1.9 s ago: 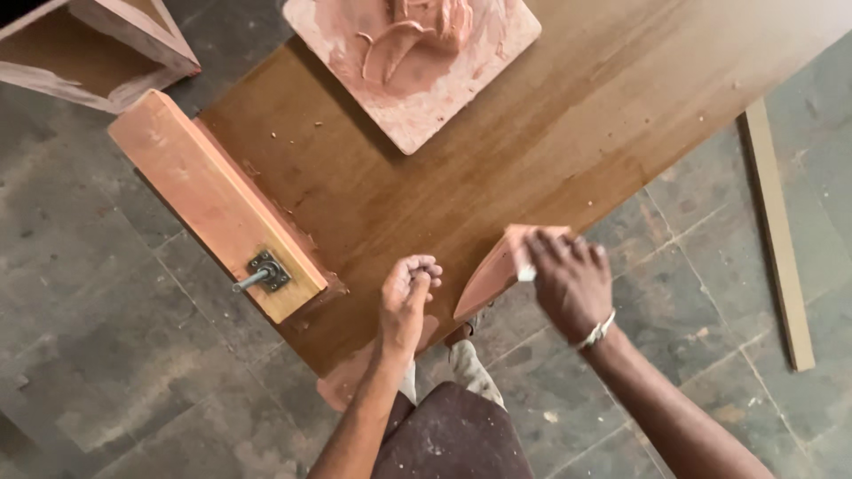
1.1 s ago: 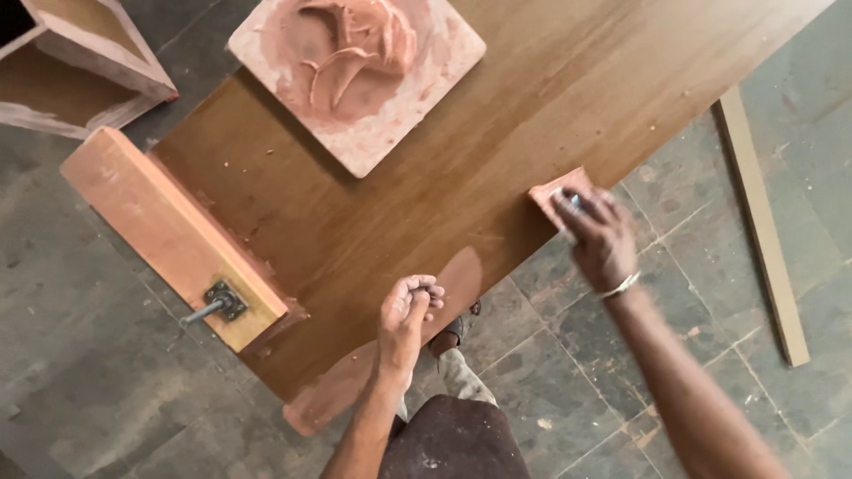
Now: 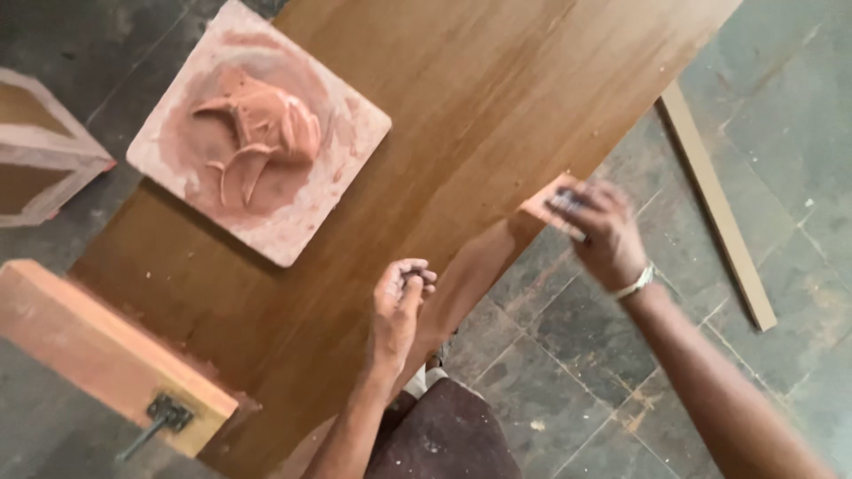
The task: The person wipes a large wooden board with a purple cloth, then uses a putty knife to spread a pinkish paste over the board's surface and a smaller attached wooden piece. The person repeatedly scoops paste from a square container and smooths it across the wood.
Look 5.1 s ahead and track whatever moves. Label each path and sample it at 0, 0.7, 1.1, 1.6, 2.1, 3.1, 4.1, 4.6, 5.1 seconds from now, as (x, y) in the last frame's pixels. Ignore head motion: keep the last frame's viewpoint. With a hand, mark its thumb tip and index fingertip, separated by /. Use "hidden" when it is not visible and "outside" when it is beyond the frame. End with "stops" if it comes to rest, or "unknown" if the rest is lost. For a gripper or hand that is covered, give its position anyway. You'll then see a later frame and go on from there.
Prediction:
paste-covered putty knife: (558, 205) (600, 142) (556, 235) (660, 122) (647, 95) (299, 194) (307, 153) (693, 37) outside
left hand: (419, 279)/(426, 269) (479, 217)/(485, 208) (500, 186)/(503, 174) (550, 167)/(549, 156) (532, 193)/(532, 182) (321, 294)/(323, 282) (353, 256)/(352, 242) (577, 122)/(573, 107) (727, 36)/(722, 29)
right hand: (577, 226)/(550, 207) (605, 160)/(603, 132) (576, 247)/(563, 230) (679, 140)/(656, 113) (664, 102)/(656, 92) (307, 203)/(294, 202) (318, 166)/(311, 168) (701, 40)/(682, 39) (789, 4)/outside

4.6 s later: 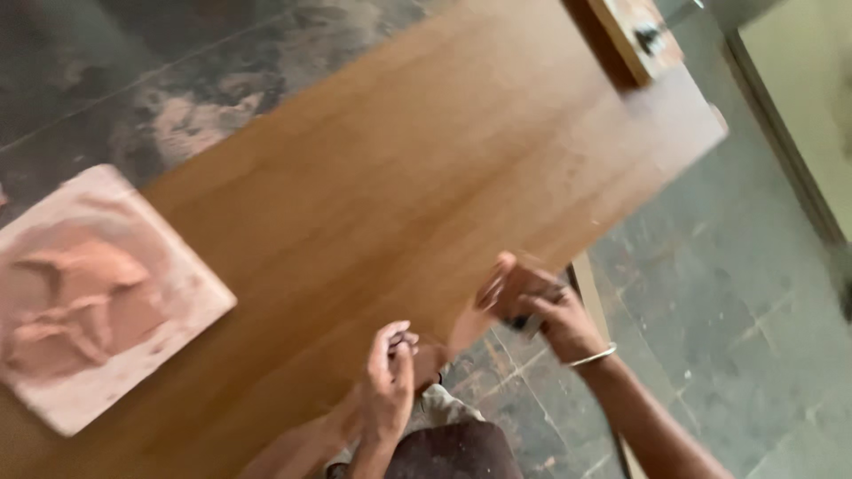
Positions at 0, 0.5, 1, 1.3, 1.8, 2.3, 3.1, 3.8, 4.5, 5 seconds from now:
paste-covered putty knife: (516, 290) (591, 248) (587, 218) (610, 246) (653, 206) (637, 194) (701, 170) (728, 122) (713, 147) (708, 178)
left hand: (403, 345)/(406, 326) (542, 298)/(543, 288) (545, 244)/(547, 239) (558, 206)/(559, 198) (602, 186)/(602, 177) (615, 192)/(612, 186) (661, 152)/(655, 147) (687, 131)/(684, 126) (675, 134)/(671, 130) (663, 138)/(660, 135)
right hand: (521, 297)/(510, 288) (608, 271)/(588, 243) (590, 234)/(596, 223) (620, 265)/(615, 239) (661, 227)/(651, 198) (654, 209)/(649, 197) (718, 181)/(706, 155) (738, 139)/(734, 118) (725, 162)/(716, 144) (729, 192)/(716, 169)

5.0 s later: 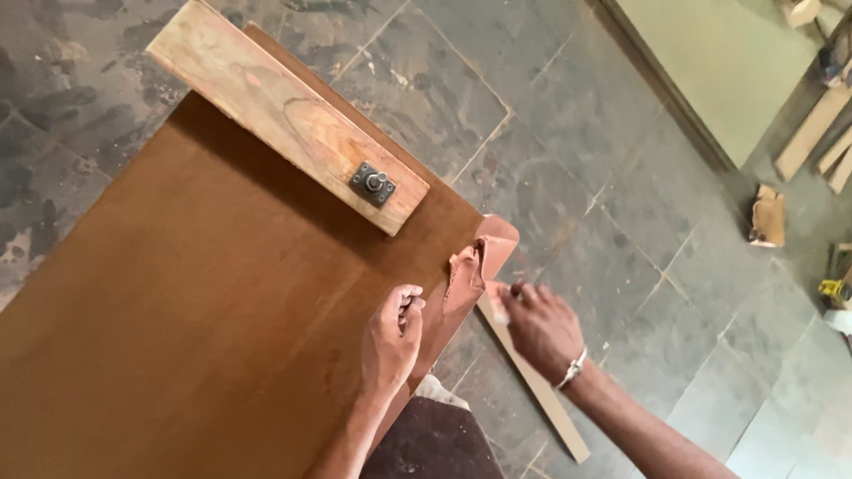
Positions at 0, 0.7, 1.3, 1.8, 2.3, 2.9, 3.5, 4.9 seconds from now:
paste-covered putty knife: (498, 301) (496, 276) (516, 238) (508, 243) (452, 347) (400, 90) (293, 101) (293, 80)
left hand: (416, 302)/(418, 289) (409, 297)/(414, 282) (416, 293)/(421, 278) (407, 291)/(412, 276) (382, 285)/(385, 269) (337, 239)/(331, 220) (258, 191)/(216, 175) (262, 173)/(218, 150)
right hand: (520, 316)/(504, 287) (509, 292)/(491, 269) (527, 256)/(516, 226) (519, 261)/(510, 235) (477, 367)/(453, 344) (415, 95)/(395, 81) (339, 106)/(294, 118) (302, 73)/(286, 87)

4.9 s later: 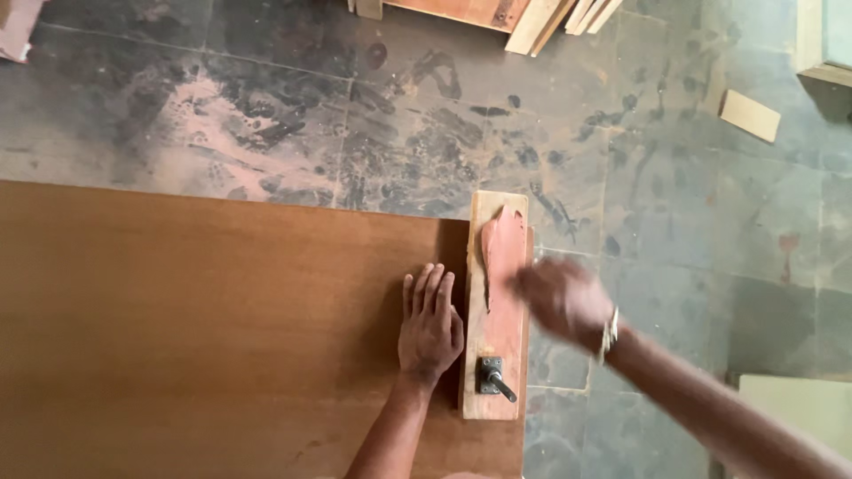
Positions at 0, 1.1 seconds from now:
paste-covered putty knife: (520, 283) (495, 337)
right hand: (530, 289)/(512, 280) (510, 347)/(496, 330)

